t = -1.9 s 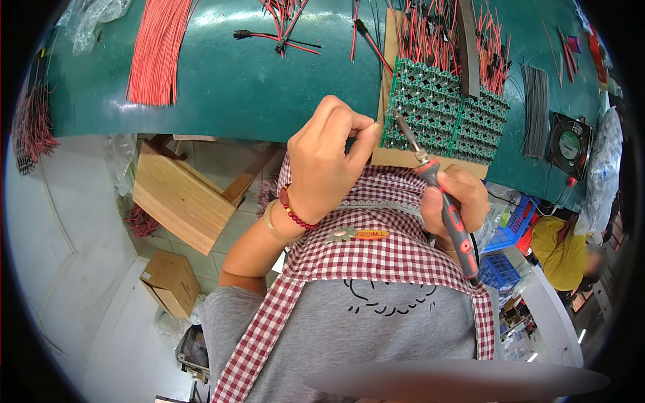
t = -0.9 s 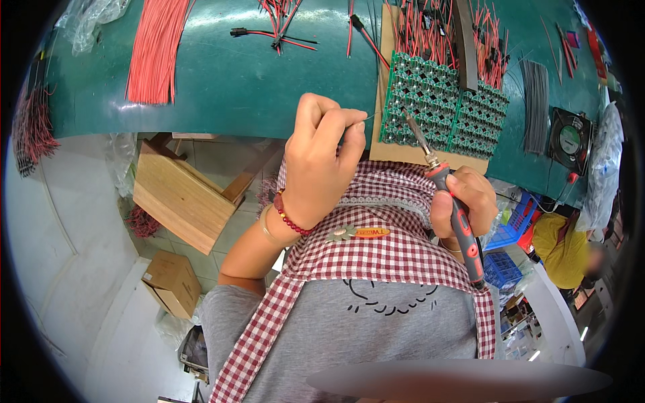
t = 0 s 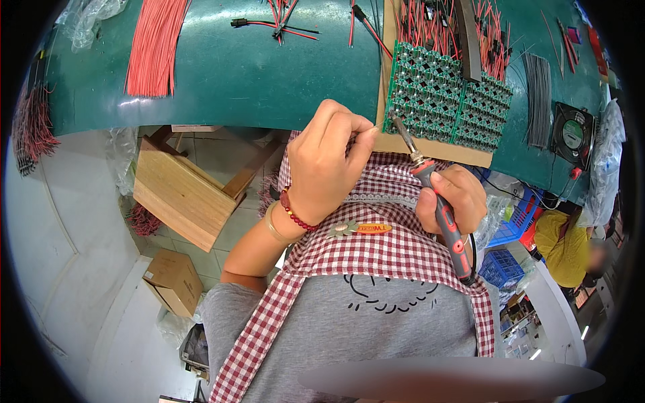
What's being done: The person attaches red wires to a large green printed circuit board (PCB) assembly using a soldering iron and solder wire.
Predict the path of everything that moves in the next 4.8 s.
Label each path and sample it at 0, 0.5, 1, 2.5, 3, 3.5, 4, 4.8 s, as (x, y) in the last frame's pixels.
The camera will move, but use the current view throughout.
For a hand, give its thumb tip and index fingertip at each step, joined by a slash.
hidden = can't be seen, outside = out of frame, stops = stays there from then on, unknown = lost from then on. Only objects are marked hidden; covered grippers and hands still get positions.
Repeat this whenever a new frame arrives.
grey and red soldering iron: (435, 191) (450, 203) (437, 201) (442, 200) (443, 202) (443, 202) (459, 199) (456, 189)
left hand: (365, 127)/(360, 129) (369, 134)/(360, 135) (375, 135)/(368, 136) (375, 137)/(372, 137) (371, 136)/(369, 139) (374, 135)/(372, 138) (367, 124)/(364, 123) (374, 117)/(372, 119)
right hand: (423, 185)/(434, 176) (435, 196)/(451, 187) (425, 195)/(437, 186) (430, 191)/(441, 181) (430, 192)/(441, 183) (430, 191)/(442, 182) (448, 189)/(462, 180) (440, 177)/(453, 166)

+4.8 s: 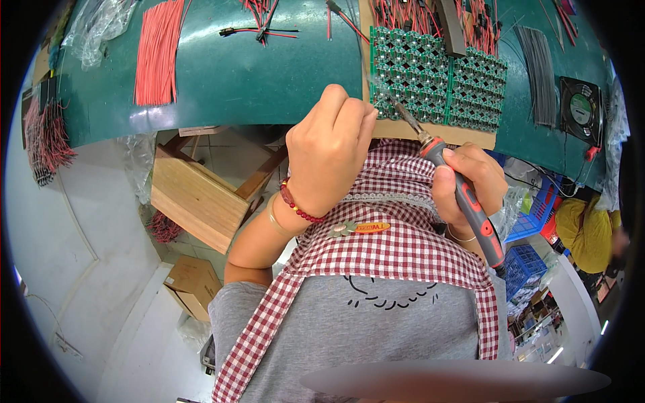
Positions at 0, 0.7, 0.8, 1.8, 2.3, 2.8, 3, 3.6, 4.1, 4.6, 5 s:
grey and red soldering iron: (453, 177) (454, 178) (459, 179) (453, 157) (455, 163) (465, 159) (457, 147) (459, 149) (453, 147) (465, 135) (456, 131)
thin solder wire: (380, 109) (378, 104) (375, 99) (377, 92) (377, 97) (369, 85) (375, 78) (375, 76) (381, 75) (372, 59) (377, 60)
left hand: (365, 110)/(361, 113) (369, 108)/(365, 108) (367, 107)/(361, 107) (363, 95)/(358, 99) (361, 99)/(357, 101) (358, 88)/(356, 89) (363, 85)/(359, 83) (366, 85)/(360, 81) (367, 85)/(369, 83) (351, 62)/(351, 63) (365, 70)/(360, 66)
right hand: (436, 166)/(448, 153) (437, 165)/(447, 153) (442, 166)/(452, 155) (438, 146)/(446, 134) (437, 151)/(447, 138) (448, 146)/(459, 133) (443, 132)/(452, 120) (440, 135)/(450, 123) (437, 132)/(445, 121) (451, 119)/(461, 106) (440, 115)/(447, 103)

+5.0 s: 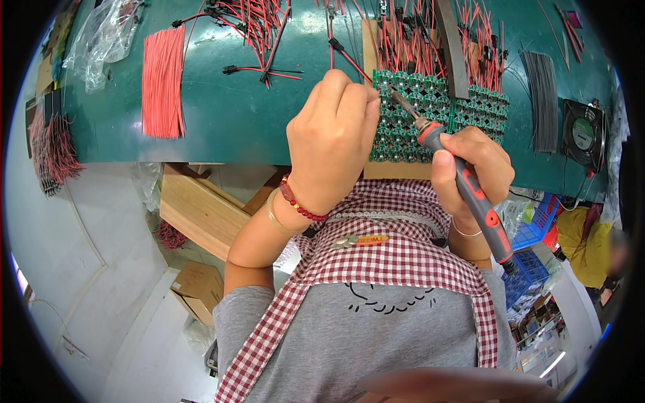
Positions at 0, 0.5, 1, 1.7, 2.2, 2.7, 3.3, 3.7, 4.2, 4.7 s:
grey and red soldering iron: (453, 165) (452, 167) (451, 171) (449, 177) (443, 174) (467, 201) (446, 189) (441, 190) (437, 189) (450, 203)
thin solder wire: (381, 93) (383, 91) (387, 94) (387, 98) (389, 97) (382, 123) (393, 122) (394, 118) (395, 116) (390, 135)
left hand: (369, 102)/(365, 101) (372, 100)/(367, 99) (373, 100)/(370, 98) (370, 102)/(369, 101) (374, 100)/(372, 100) (369, 124)/(356, 126) (381, 126)/(368, 126) (382, 120)/(369, 122) (382, 115)/(373, 116) (375, 135)/(369, 136)

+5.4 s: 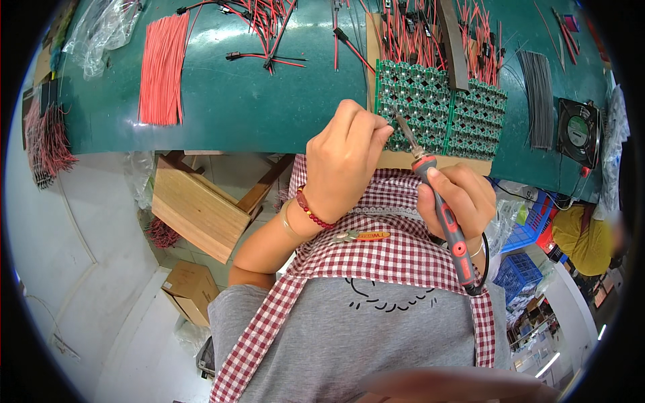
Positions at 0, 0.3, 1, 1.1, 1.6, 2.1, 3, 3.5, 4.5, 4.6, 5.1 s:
grey and red soldering iron: (437, 193) (456, 209) (435, 205) (434, 206) (445, 219) (435, 206) (437, 207) (438, 209) (450, 215) (471, 221) (595, 222)
thin solder wire: (394, 125) (383, 140) (388, 137) (388, 137) (385, 149) (388, 136) (388, 137) (385, 137) (394, 130) (385, 134) (342, 155)
left hand: (382, 126)/(375, 125) (371, 141)/(369, 140) (376, 139)/(373, 138) (377, 139)/(373, 138) (371, 150)/(367, 151) (374, 139)/(371, 142) (375, 140)/(372, 141) (373, 137)/(368, 138) (377, 135)/(373, 137) (371, 135)/(367, 138) (337, 157)/(330, 164)
right hand: (424, 182)/(432, 170) (442, 200)/(454, 190) (421, 197)/(430, 186) (419, 198)/(429, 185) (433, 209)/(443, 199) (423, 194)/(432, 183) (425, 195)/(433, 183) (426, 197)/(434, 188) (442, 199)/(454, 188) (466, 209)/(482, 199) (604, 215)/(600, 211)

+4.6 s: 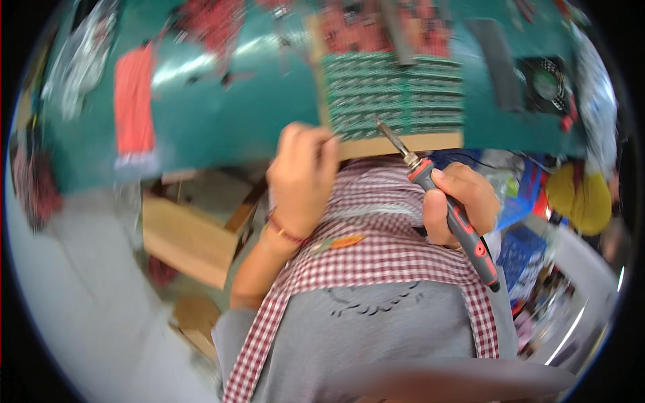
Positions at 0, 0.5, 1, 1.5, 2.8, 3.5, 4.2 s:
grey and red soldering iron: (441, 196) (584, 169) (589, 185) (554, 166) (585, 145) (417, 189) (406, 190)
thin solder wire: (340, 132) (303, 162) (344, 159) (340, 144) (295, 148) (340, 155) (337, 154)
left hand: (327, 137)/(323, 140) (299, 164)/(293, 172) (332, 163)/(324, 167) (329, 156)/(325, 154) (286, 158)/(286, 160) (339, 156)/(325, 155) (333, 154)/(322, 156)
right hand: (435, 186)/(447, 171) (592, 160)/(586, 157) (598, 179)/(595, 167) (567, 175)/(561, 152) (583, 112)/(580, 110) (397, 178)/(404, 165) (388, 180)/(392, 167)

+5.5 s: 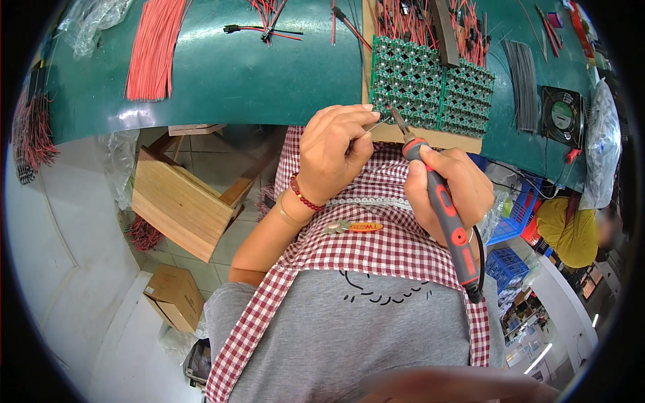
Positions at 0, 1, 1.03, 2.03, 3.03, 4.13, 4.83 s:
grey and red soldering iron: (432, 183) (585, 195) (584, 189) (584, 192) (431, 181) (447, 185) (450, 186)
thin solder wire: (374, 127) (335, 138) (334, 138) (361, 124) (372, 130) (374, 124) (377, 123)
left hand: (369, 127)/(362, 128) (332, 133)/(337, 135) (330, 132)/(335, 134) (346, 123)/(348, 126) (368, 128)/(357, 131) (372, 126)/(361, 131) (366, 125)/(363, 128)
right hand: (415, 164)/(426, 153) (588, 188)/(586, 182) (589, 176)/(586, 171) (587, 186)/(584, 168) (416, 164)/(425, 154) (427, 161)/(438, 155) (431, 163)/(442, 157)

